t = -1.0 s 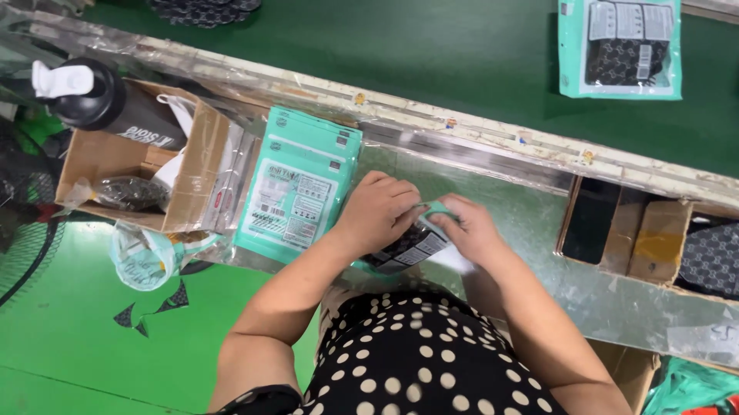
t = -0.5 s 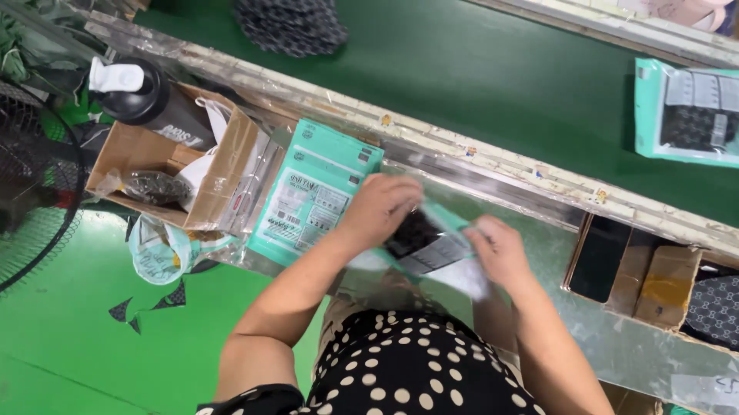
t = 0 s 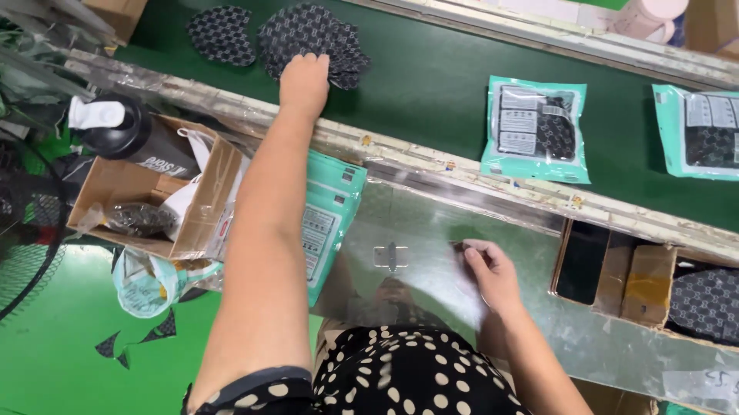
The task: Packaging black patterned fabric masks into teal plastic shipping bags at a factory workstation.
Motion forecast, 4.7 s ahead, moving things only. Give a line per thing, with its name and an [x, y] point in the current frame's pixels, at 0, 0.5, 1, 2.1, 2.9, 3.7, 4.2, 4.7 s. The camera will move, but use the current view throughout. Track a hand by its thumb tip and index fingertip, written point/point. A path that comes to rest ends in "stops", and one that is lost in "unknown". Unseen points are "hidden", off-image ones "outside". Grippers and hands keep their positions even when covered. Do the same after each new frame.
stack of black patterned masks: [312, 41] [457, 237] [444, 267] [460, 240] [474, 253] [428, 286] [432, 300] [542, 163]
teal plastic mask bag: [326, 231] [326, 231] [326, 231] [367, 226] [399, 263] [435, 278] [434, 299] [539, 176]
left hand: [324, 84]/[325, 64] [428, 267]/[427, 206] [408, 254]/[419, 230] [385, 264]/[394, 254] [420, 243]/[413, 214] [428, 267]/[429, 252] [427, 269]/[432, 261] [406, 195]/[413, 164]
right hand: [470, 253]/[469, 242] [446, 263]/[482, 215] [444, 260]/[462, 240] [448, 264]/[449, 245] [435, 282]/[437, 265] [431, 287]/[433, 274] [435, 274]/[438, 267] [582, 216]/[575, 215]

